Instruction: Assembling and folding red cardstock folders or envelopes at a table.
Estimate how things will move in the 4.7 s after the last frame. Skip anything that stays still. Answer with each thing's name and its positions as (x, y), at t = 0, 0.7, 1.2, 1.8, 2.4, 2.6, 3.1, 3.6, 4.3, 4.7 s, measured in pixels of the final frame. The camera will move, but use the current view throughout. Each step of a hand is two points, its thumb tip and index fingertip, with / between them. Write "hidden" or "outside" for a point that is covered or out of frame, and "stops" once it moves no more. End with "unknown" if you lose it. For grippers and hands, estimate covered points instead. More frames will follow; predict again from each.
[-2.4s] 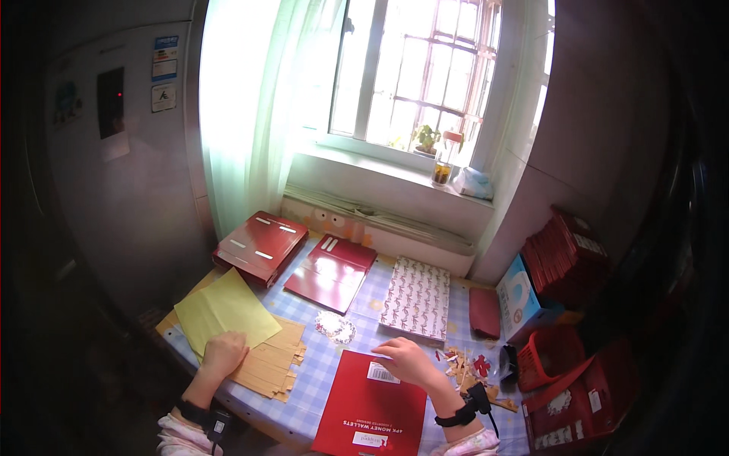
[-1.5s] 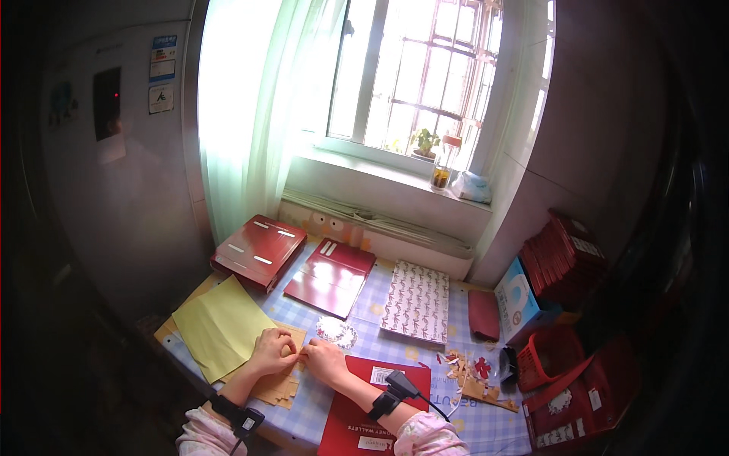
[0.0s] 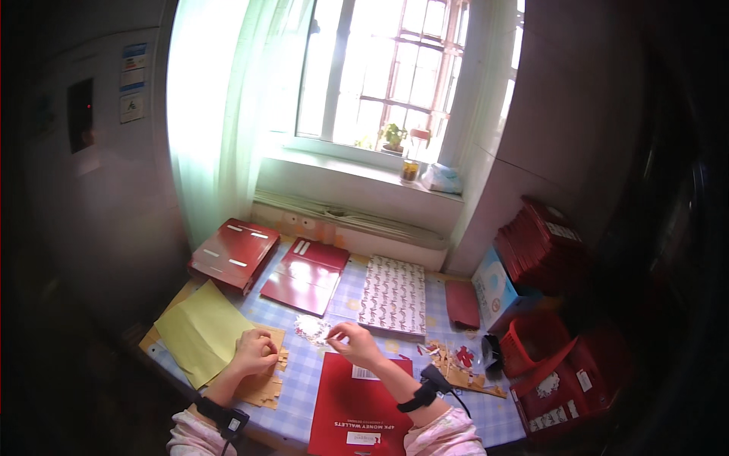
yellow sticker backing sheet: (205, 331) (205, 331) (205, 331) (205, 331) (206, 326) (207, 325) (206, 331) (206, 331) (204, 329) (221, 338)
left hand: (276, 357)/(273, 352) (337, 370)/(332, 360) (340, 382)/(340, 375) (309, 340)/(308, 335) (230, 347)/(227, 344) (216, 346)/(213, 343) (286, 376)/(288, 363) (285, 376)/(287, 364) (257, 352)/(251, 338) (255, 366)/(240, 349)
right hand: (328, 341)/(330, 337) (384, 358)/(386, 355) (381, 365)/(382, 363) (366, 360)/(368, 357) (285, 355)/(288, 356) (287, 353)/(289, 354) (288, 356)/(292, 355) (289, 352)/(293, 350) (290, 350)/(301, 347) (285, 350)/(290, 341)

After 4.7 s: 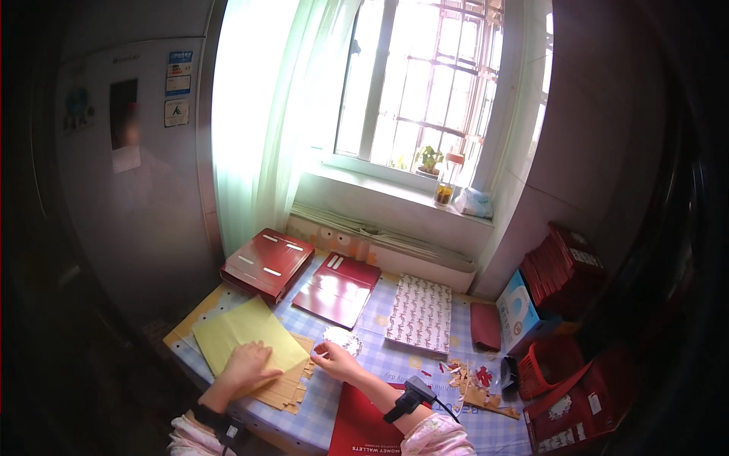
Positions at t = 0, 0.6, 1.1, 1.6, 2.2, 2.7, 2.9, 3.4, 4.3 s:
yellow sticker backing sheet: (248, 341) (275, 353) (376, 307) (410, 288) (394, 295) (390, 305) (394, 300) (404, 284) (368, 311)
left hand: (279, 371)/(265, 353) (301, 396)/(282, 352) (329, 329)/(313, 308) (367, 293)/(371, 279) (377, 311)/(386, 301) (381, 327)/(389, 308) (379, 328)/(386, 310) (371, 298)/(341, 274) (402, 332)/(399, 329)
right hand: (310, 357)/(316, 350) (307, 363)/(307, 354) (410, 330)/(400, 320) (447, 311)/(442, 304) (433, 314)/(448, 301) (419, 327)/(411, 314) (416, 333)/(412, 315) (428, 322)/(434, 318) (409, 335)/(411, 332)

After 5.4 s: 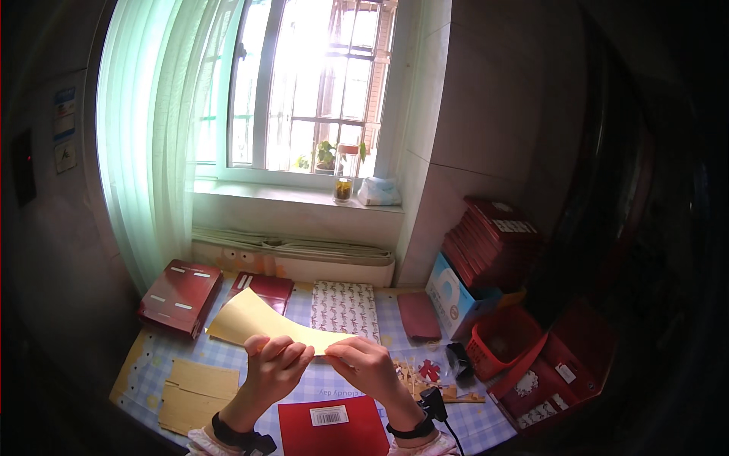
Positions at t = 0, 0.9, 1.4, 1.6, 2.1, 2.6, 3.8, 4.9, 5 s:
yellow sticker backing sheet: (273, 327) (277, 323) (122, 362) (85, 419) hidden hidden hidden hidden hidden
small clear sealing sticker: hidden (341, 345) hidden hidden hidden (317, 385) (323, 394) (326, 411) (326, 412)
left hand: (304, 357)/(309, 353) (300, 361)/(309, 358) (145, 391)/(143, 382) (94, 434)/(90, 431) unknown
right hand: (328, 357)/(331, 353) (339, 347)/(339, 345) (365, 327)/(363, 330) (353, 330)/(352, 334) (336, 352)/(336, 357) (321, 377)/(320, 376) (333, 396)/(329, 389) (332, 414)/(337, 408) (332, 414)/(338, 409)

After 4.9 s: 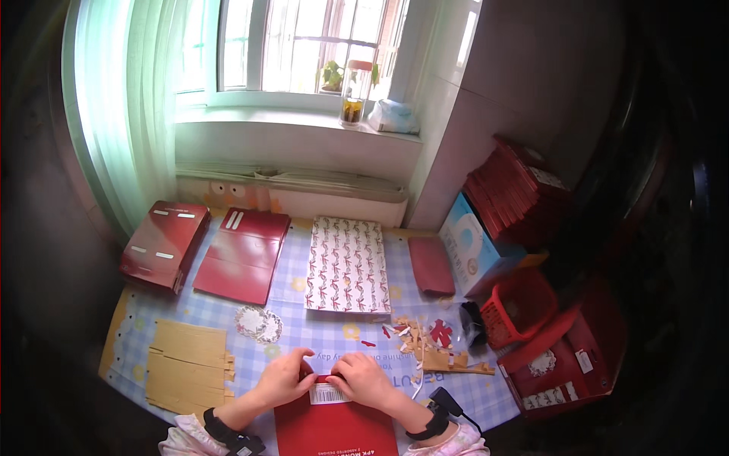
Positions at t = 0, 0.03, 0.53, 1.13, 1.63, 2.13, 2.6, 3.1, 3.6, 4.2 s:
red cardstock money wallet folder: (335, 423) (335, 423) (339, 421) (339, 431) stops
left hand: (313, 375)/(309, 356) (314, 379)/(310, 359) (317, 384)/(308, 360) (311, 390)/(308, 385) (323, 397)/(319, 393) (325, 397)/(320, 393) (324, 396)/(320, 392) (325, 395)/(320, 390) (326, 395)/(320, 391) (325, 388)/(315, 376)
right hand: (330, 379)/(336, 372) (330, 380)/(337, 373) (348, 381)/(348, 375) (341, 391)/(344, 386) (347, 399)/(348, 391) stops

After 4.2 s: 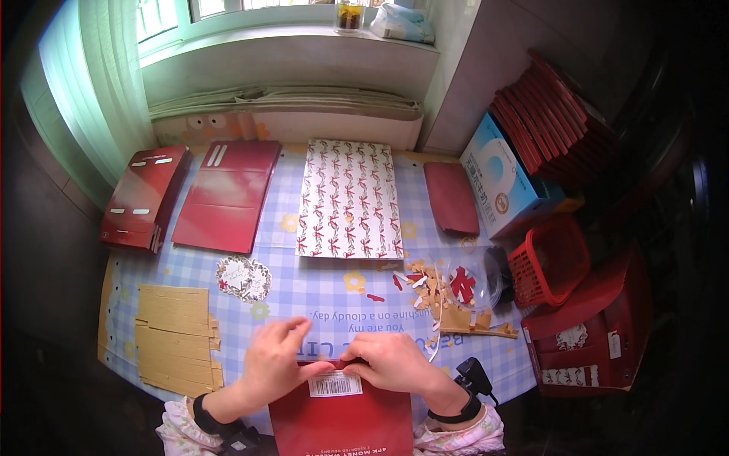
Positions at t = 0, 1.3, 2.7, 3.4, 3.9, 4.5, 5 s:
red cardstock money wallet folder: (341, 416) (336, 407) (311, 290) (335, 332) (324, 360) (335, 352) (337, 344)
left hand: (323, 357)/(311, 343) (311, 367)/(305, 353) (208, 302)/(199, 292) (286, 329)/(278, 279) (293, 337)/(294, 294) (297, 336)/(292, 331) (298, 362)/(297, 347)
right hand: (347, 369)/(348, 359) (342, 360)/(334, 354) (479, 301)/(407, 265) (363, 296)/(350, 276) (343, 341)/(336, 293) (344, 332)/(343, 332) (335, 357)/(339, 354)

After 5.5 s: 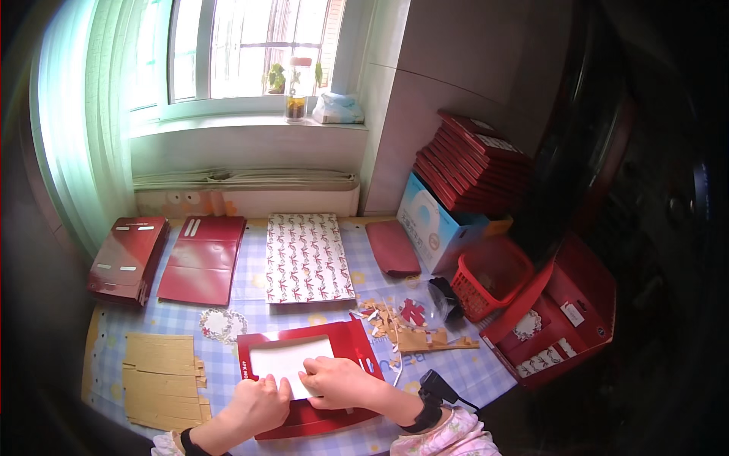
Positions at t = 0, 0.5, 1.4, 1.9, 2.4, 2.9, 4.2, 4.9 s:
left hand: (280, 399)/(274, 392) (282, 401)/(280, 379) (286, 381)/(277, 377) (287, 383)/(275, 378) (278, 376)/(272, 368) (258, 374)/(262, 358) (275, 419)/(276, 399) (283, 403)/(273, 392)
right hand: (313, 392)/(305, 375) (314, 400)/(298, 374) (307, 376)/(308, 369) (309, 377)/(309, 365) (308, 373)/(309, 361) (319, 374)/(318, 356) (321, 383)/(324, 393) (339, 368)/(336, 370)

